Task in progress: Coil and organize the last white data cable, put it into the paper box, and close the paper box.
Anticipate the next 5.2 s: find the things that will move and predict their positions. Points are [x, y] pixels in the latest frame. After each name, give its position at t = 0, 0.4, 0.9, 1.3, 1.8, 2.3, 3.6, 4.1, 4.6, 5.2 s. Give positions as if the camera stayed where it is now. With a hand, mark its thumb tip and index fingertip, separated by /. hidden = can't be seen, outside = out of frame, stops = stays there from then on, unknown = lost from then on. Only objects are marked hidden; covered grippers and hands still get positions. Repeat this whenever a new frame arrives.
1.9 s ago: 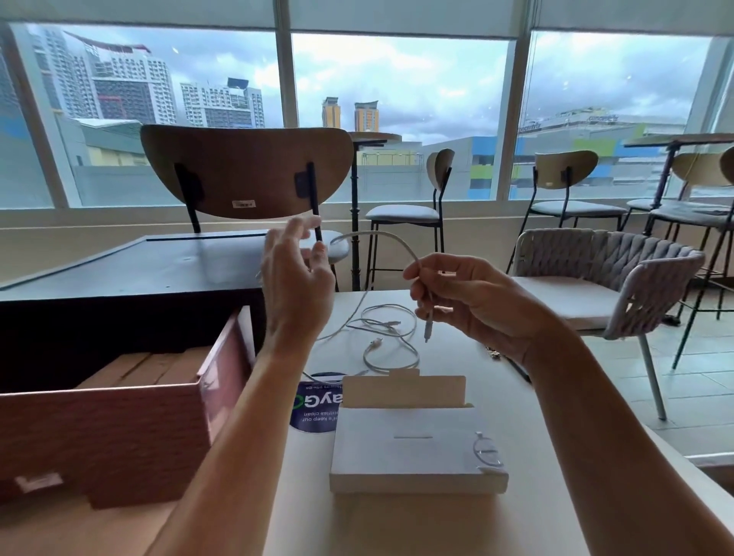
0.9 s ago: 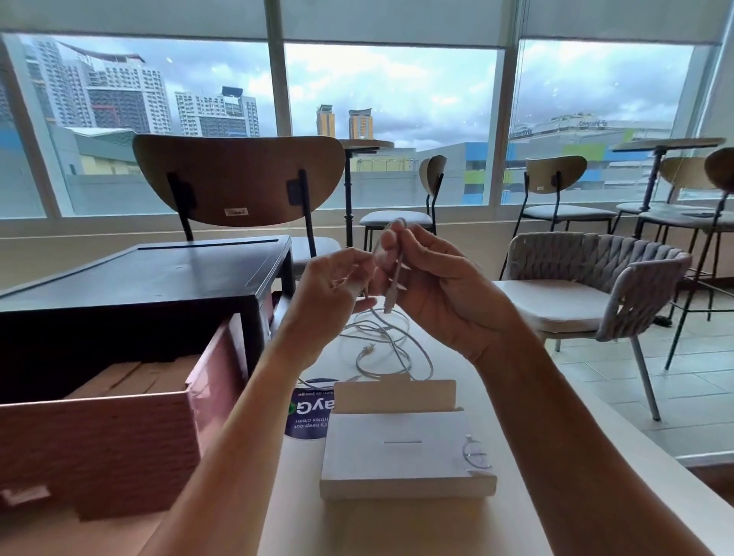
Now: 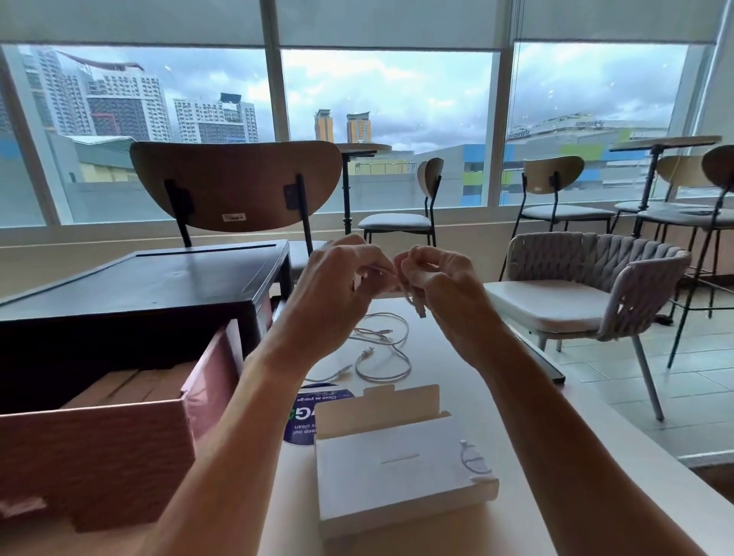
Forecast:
white data cable: [404, 283] [392, 284] [387, 275] [418, 261] [425, 279] [388, 281] [431, 271] [408, 289] [387, 283] [382, 277]
left hand: [394, 274]/[400, 274] [381, 249]/[370, 244] [357, 246]/[372, 237] [377, 304]/[394, 284] [378, 293]/[389, 294] [371, 243]/[364, 246] [387, 326]/[398, 318] [381, 271]/[380, 272] [362, 246]/[370, 244] [369, 261]/[378, 244]
right hand: [408, 263]/[392, 270] [387, 277]/[361, 287] [397, 258]/[379, 258] [426, 236]/[402, 215] [426, 259]/[412, 249] [385, 272]/[357, 275] [441, 245]/[429, 237] [408, 269]/[389, 276] [389, 263]/[362, 282] [397, 248]/[366, 260]

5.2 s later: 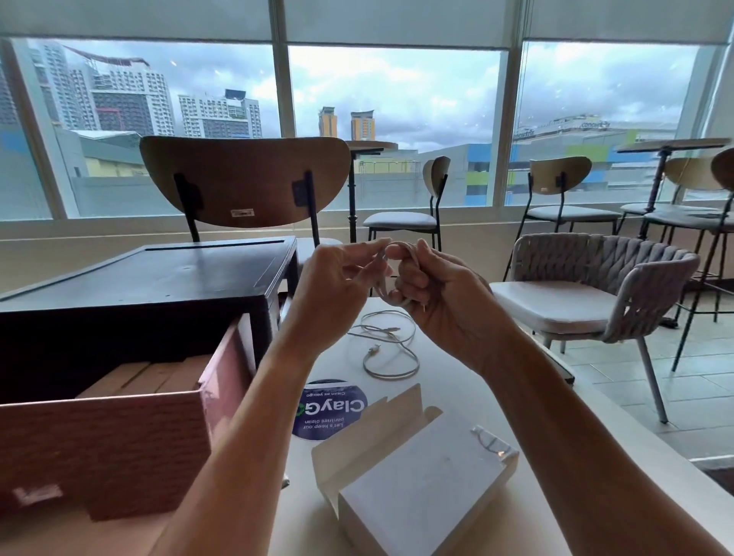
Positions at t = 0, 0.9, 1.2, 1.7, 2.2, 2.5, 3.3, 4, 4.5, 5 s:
white data cable: [397, 273] [398, 281] [395, 274] [438, 275] [419, 276] [411, 271] [379, 287] [389, 290] [385, 293] [385, 294]
left hand: [384, 257]/[393, 240] [383, 258]/[392, 242] [375, 259]/[390, 238] [385, 326]/[412, 319] [400, 302]/[395, 318] [384, 284]/[381, 311] [362, 259]/[362, 262] [371, 263]/[382, 245] [375, 262]/[381, 263] [372, 265]/[379, 264]
right hand: [413, 244]/[381, 256] [407, 261]/[377, 269] [417, 245]/[389, 249] [451, 247]/[433, 241] [423, 251]/[399, 263] [415, 254]/[395, 268] [389, 274]/[366, 293] [404, 262]/[379, 274] [405, 275]/[375, 280] [406, 273]/[377, 284]

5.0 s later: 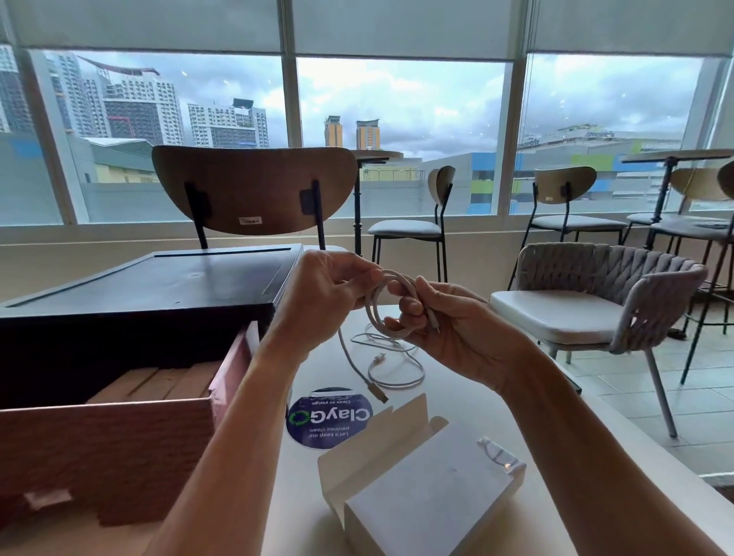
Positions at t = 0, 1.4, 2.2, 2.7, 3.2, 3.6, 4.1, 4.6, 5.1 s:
white data cable: [392, 304] [382, 310] [389, 309] [410, 273] [395, 288] [406, 275] [422, 270] [455, 260] [429, 260]
left hand: [380, 275]/[386, 273] [371, 282]/[375, 273] [371, 278]/[382, 270] [359, 301]/[364, 302] [347, 273]/[356, 264] [385, 257]/[403, 269] [402, 316]/[403, 297] [341, 340]/[344, 340] [379, 286]/[380, 271]
right hand: [413, 283]/[384, 293] [397, 299]/[389, 282] [406, 293]/[398, 280] [436, 268]/[425, 256] [421, 282]/[405, 273] [429, 272]/[424, 259] [442, 260]/[443, 248] [473, 252]/[478, 242] [448, 261]/[444, 255]

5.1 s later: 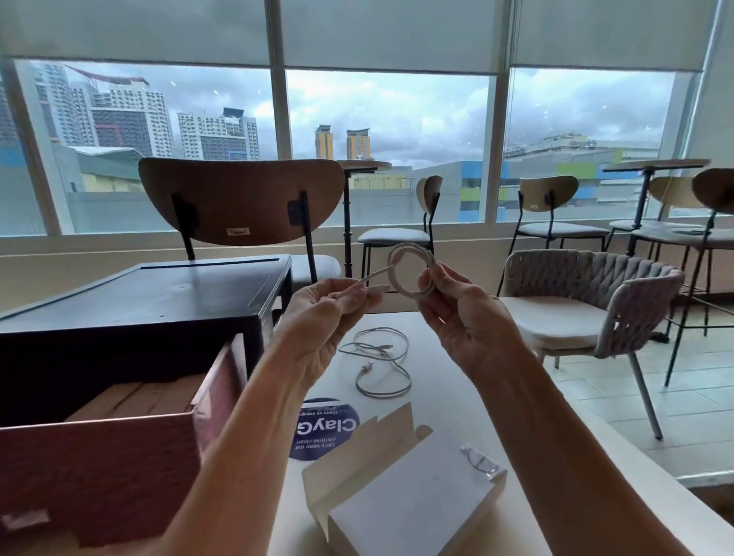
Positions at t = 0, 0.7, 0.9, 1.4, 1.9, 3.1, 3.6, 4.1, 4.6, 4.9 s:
white data cable: [411, 272] [391, 278] [385, 281] [374, 279] [342, 291] [364, 317] [372, 317] [377, 314] [375, 326] [399, 370]
left hand: [363, 297]/[364, 283] [384, 284]/[381, 270] [372, 282]/[368, 264] [365, 282]/[364, 266] [326, 282]/[333, 269] [361, 275]/[364, 286] [365, 276]/[371, 290] [368, 286]/[379, 287] [370, 297]/[374, 288] [367, 381]/[354, 363]
right hand: [429, 272]/[425, 266] [406, 281]/[403, 275] [405, 283]/[403, 276] [378, 279]/[375, 273] [397, 281]/[387, 281] [388, 302]/[377, 304] [385, 303]/[373, 302] [393, 299]/[387, 291] [382, 312]/[386, 302] [413, 365]/[414, 349]

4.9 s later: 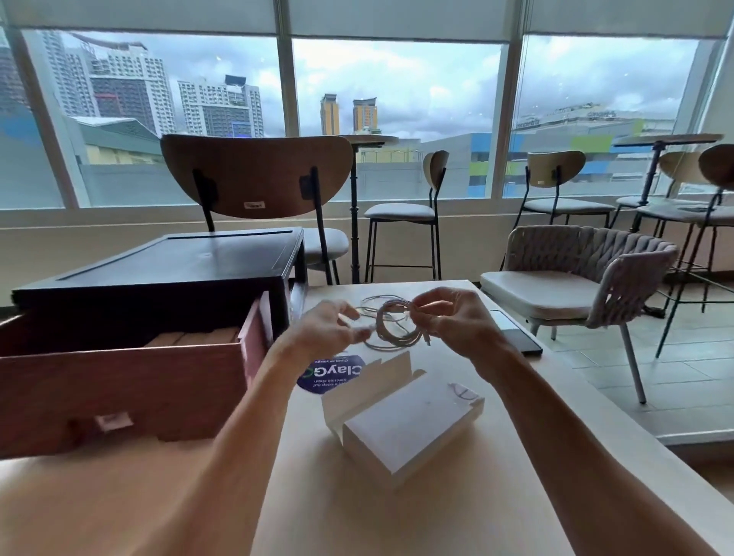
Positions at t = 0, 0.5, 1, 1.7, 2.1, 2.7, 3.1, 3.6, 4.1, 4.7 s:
white data cable: [399, 323] [423, 335] [398, 383] hidden hidden hidden hidden hidden hidden hidden
white data cable: [376, 313] [376, 313] [376, 313] [376, 313] [376, 313] [376, 313] [376, 313] [395, 323] [406, 310] [390, 294]
white paper box: [405, 421] [404, 409] [374, 408] [273, 458] [232, 478] [268, 482] stops
left hand: [372, 331]/[362, 318] [343, 359]/[342, 367] [313, 336]/[327, 327] [239, 343]/[245, 346] [220, 374]/[223, 381] [417, 346]/[417, 327] [397, 360]/[388, 336] [390, 355]/[390, 352] [398, 306]/[395, 296] [397, 267]/[402, 275]
right hand: [411, 319]/[412, 306] [439, 338]/[449, 329] [426, 382]/[421, 378] [343, 438]/[347, 390] [314, 450]/[319, 400] [425, 375]/[421, 359] [445, 362]/[437, 348] [444, 351]/[439, 344] [407, 349]/[398, 344] [429, 268]/[407, 263]

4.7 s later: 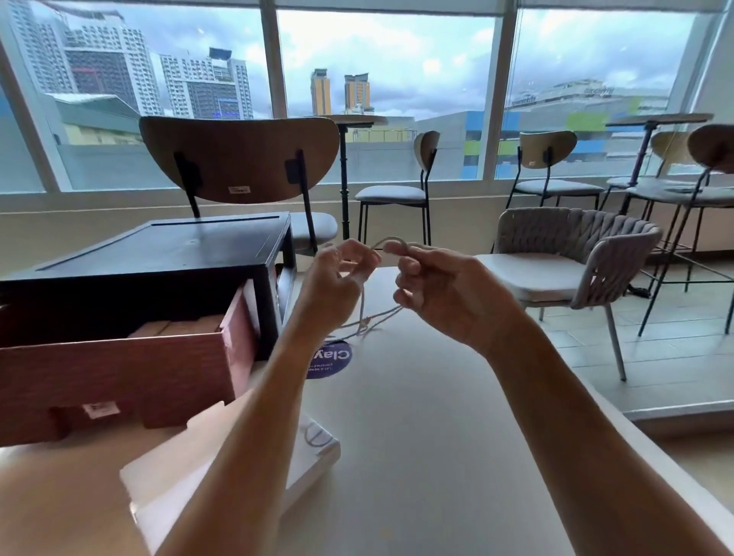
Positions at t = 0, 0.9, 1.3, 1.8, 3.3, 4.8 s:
white data cable: [369, 281] [388, 274] [373, 266] [377, 256] [378, 248] [383, 274]
left hand: [377, 253]/[383, 262] [378, 271]/[383, 276] [363, 246]/[360, 252] [358, 240]/[366, 252] [348, 246]/[361, 245] [363, 243]/[353, 252]
right hand: [407, 255]/[384, 250] [404, 266]/[391, 260] [379, 280]/[353, 276] [388, 236]/[369, 242] [389, 233]/[368, 234] [378, 266]/[364, 281]

